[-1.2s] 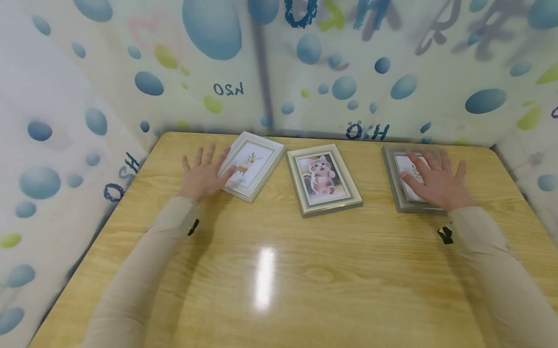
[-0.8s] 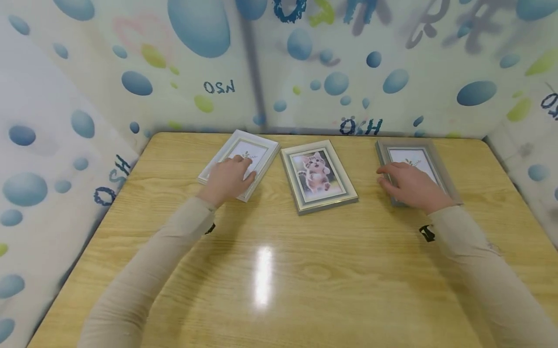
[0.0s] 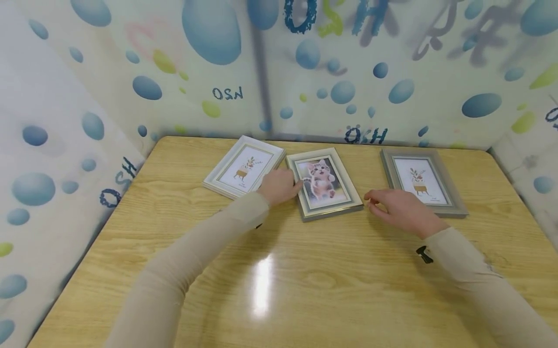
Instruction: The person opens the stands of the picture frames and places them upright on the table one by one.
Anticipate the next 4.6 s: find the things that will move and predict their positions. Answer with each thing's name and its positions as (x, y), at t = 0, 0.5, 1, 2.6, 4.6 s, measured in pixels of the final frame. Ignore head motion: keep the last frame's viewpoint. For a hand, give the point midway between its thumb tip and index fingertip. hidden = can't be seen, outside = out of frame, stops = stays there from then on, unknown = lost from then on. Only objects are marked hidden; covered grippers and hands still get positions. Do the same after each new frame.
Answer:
left hand: (290, 187) (296, 185) (297, 185) (293, 163) (310, 161)
right hand: (362, 203) (355, 203) (357, 205) (358, 188) (316, 186)

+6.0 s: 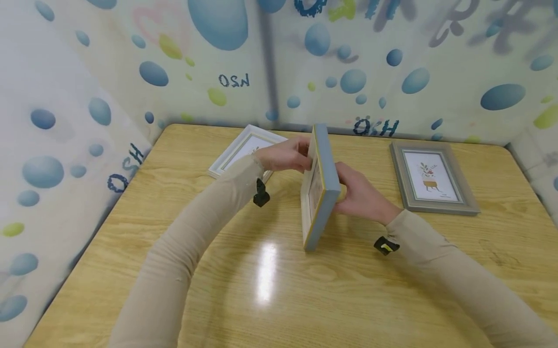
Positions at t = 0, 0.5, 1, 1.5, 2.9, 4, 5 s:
gold picture frame with kitten photo: (319, 187) (317, 186) (321, 185) (329, 173) (336, 132) (333, 123) (333, 123)
left hand: (312, 164) (307, 164) (309, 160) (310, 149) (306, 122) (302, 113) (262, 132)
right hand: (316, 189) (318, 190) (322, 186) (339, 176) (360, 193) (357, 198) (354, 201)

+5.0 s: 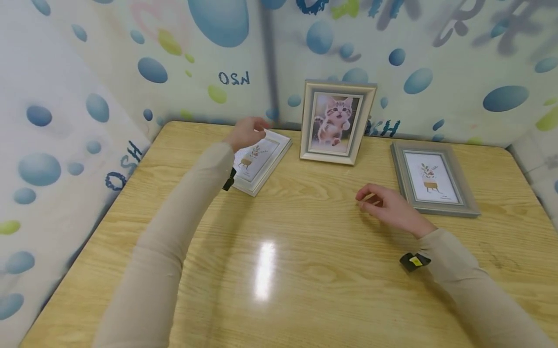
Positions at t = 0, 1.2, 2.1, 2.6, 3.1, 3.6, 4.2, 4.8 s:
white picture frame with plant print: (253, 159) (252, 158) (247, 157) (242, 162) (245, 156) (264, 147) (282, 156) (281, 162)
left hand: (262, 131) (223, 148) (220, 140) (227, 137) (230, 132) (247, 126) (264, 134) (260, 144)
right hand: (354, 202) (321, 180) (284, 177) (279, 166) (292, 167) (302, 164) (304, 163) (299, 165)

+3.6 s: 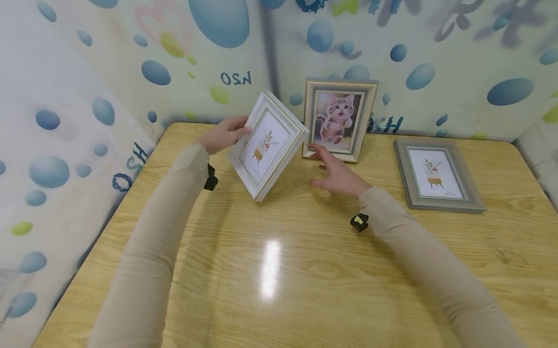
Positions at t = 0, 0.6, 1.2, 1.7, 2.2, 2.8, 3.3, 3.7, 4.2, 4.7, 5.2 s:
white picture frame with plant print: (266, 146) (284, 155) (280, 161) (284, 162) (282, 163) (280, 164) (278, 163) (271, 157) (255, 142) (250, 131) (243, 126)
left hand: (249, 126) (266, 134) (262, 144) (271, 143) (272, 145) (268, 146) (265, 145) (260, 136) (240, 120) (226, 112) (216, 115)
right hand: (305, 163) (306, 161) (301, 164) (285, 171) (286, 167) (287, 168) (291, 166) (304, 174) (316, 172) (321, 170) (326, 169)

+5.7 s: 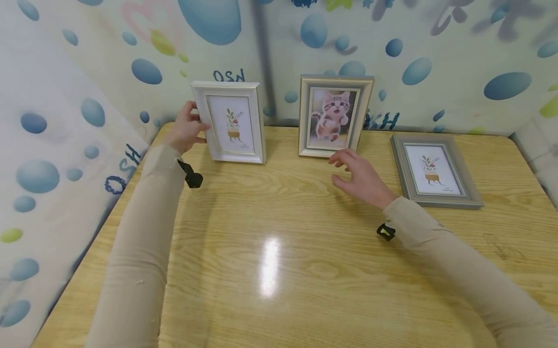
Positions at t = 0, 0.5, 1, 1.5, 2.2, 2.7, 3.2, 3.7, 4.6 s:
gray picture frame with plant print: (433, 170) (433, 170) (433, 170) (433, 170) (435, 170) (429, 172) (423, 174) (416, 177) (395, 187)
left hand: (203, 116) (201, 115) (200, 115) (200, 135) (215, 157) (247, 174) (270, 181) (284, 185) (279, 185)
right hand: (327, 170) (352, 174) (412, 172) (451, 166) (462, 166) unknown

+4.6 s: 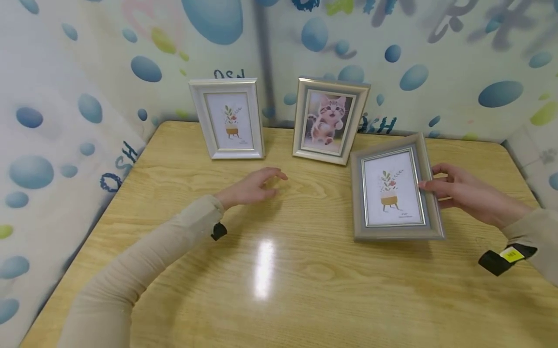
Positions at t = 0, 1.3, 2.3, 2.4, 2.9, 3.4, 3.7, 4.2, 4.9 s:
gray picture frame with plant print: (393, 189) (319, 209) (326, 205) (326, 209) (342, 211) (344, 200) (349, 202) (350, 202) (358, 197)
left hand: (277, 185) (283, 188) (305, 207) (306, 208) (312, 203) (309, 198) (304, 203) (296, 208) (294, 206)
right hand: (417, 179) (349, 196) (344, 180) (345, 183) (352, 183) (356, 181) (358, 182) (359, 183) (374, 181)

